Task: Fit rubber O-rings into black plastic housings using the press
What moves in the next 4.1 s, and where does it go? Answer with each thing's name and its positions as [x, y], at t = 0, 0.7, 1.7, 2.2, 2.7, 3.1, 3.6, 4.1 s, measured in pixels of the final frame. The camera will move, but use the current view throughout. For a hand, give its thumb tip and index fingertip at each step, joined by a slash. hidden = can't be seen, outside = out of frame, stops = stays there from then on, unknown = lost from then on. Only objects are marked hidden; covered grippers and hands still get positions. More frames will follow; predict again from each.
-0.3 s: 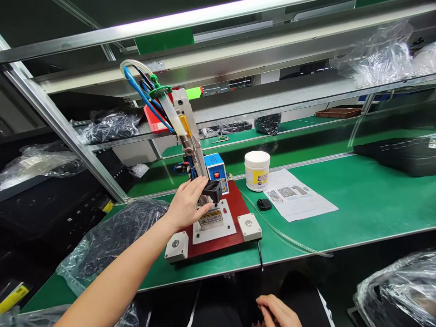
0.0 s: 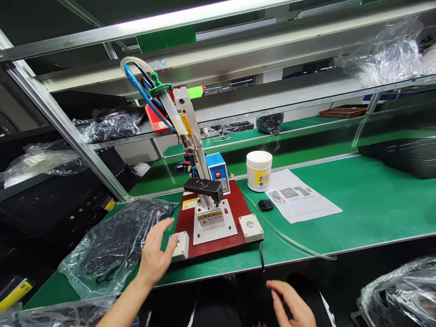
hollow black plastic cover: hidden hidden hidden hidden [420, 312] [237, 305] [233, 315] [233, 316]
left hand: [176, 234]/[175, 218] [179, 256]/[178, 240] unknown

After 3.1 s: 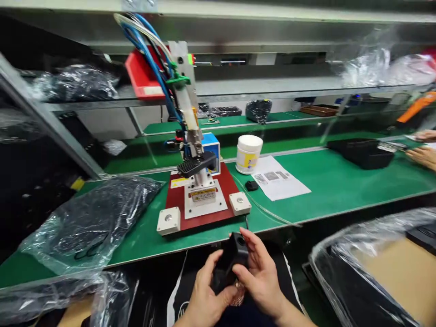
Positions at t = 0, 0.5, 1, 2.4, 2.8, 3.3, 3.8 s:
hollow black plastic cover: [230, 262] [225, 270] [225, 271] [215, 254] [207, 229] [201, 200] [198, 156]
left hand: [235, 286]/[225, 251] [221, 288]/[215, 262] [221, 288]/[216, 265] [205, 266]/[201, 241] [185, 206]/[199, 230] [176, 187]/[187, 181] [181, 146]/[189, 142]
right hand: [235, 265]/[241, 230] [238, 273]/[238, 245] [238, 273]/[239, 248] [234, 266]/[229, 237] [225, 211]/[219, 240] [210, 212]/[208, 200] [204, 162]/[203, 155]

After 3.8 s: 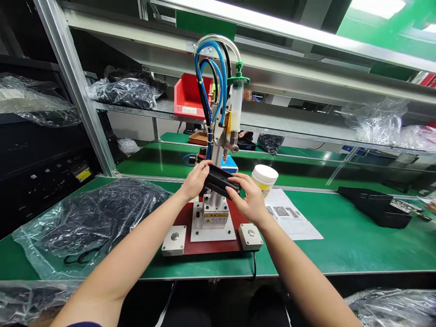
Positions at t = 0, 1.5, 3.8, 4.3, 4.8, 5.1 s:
ribbed black plastic housing: [219, 187] [218, 186] [162, 167] [171, 169] [177, 170] [177, 170]
hollow black plastic cover: [222, 180] [220, 181] [162, 164] [171, 166] [177, 167] [177, 167]
left hand: [207, 167]/[214, 164] [207, 169]/[217, 169] [167, 164]/[158, 168] unknown
right hand: [229, 188]/[228, 180] [226, 186]/[224, 186] [222, 261]/[221, 268] [218, 234]/[222, 228] [221, 259]/[220, 267] [218, 260]/[220, 267]

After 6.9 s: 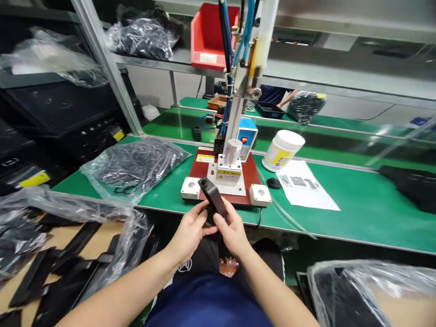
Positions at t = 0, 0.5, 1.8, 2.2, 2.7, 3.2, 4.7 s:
ribbed black plastic housing: [213, 200] [237, 230] [238, 241] [234, 256] [231, 256] [231, 220] [237, 144]
left hand: [212, 209]/[214, 202] [217, 241]/[216, 219] [219, 247]/[220, 228] [219, 247]/[223, 225] [225, 245]/[229, 221] [220, 229]/[219, 199] [224, 133]/[230, 131]
right hand: [213, 215]/[214, 195] [227, 238]/[228, 209] [223, 258]/[227, 230] [222, 259]/[230, 230] [231, 255]/[239, 229] [235, 236]/[247, 206] [239, 151]/[244, 140]

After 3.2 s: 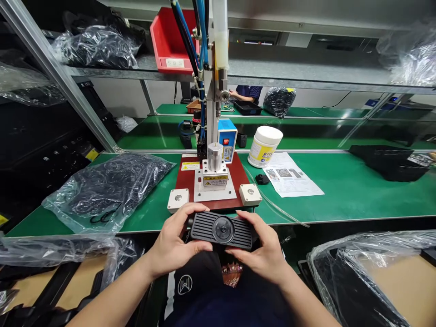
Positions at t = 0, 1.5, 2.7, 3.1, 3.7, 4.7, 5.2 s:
ribbed black plastic housing: [222, 230] [218, 148] [217, 147] [217, 147] [217, 147] [226, 149] [218, 147]
black rubber O-ring: hidden hidden [108, 205] [104, 210] [167, 160] [201, 150] [215, 146]
left hand: [211, 244]/[206, 210] [203, 138]/[209, 136] [113, 214]/[102, 207] [98, 216]/[99, 212] [159, 165]/[162, 163] [221, 163]/[223, 141] [180, 207]/[183, 196]
right hand: [229, 246]/[236, 212] [220, 156]/[224, 143] unknown

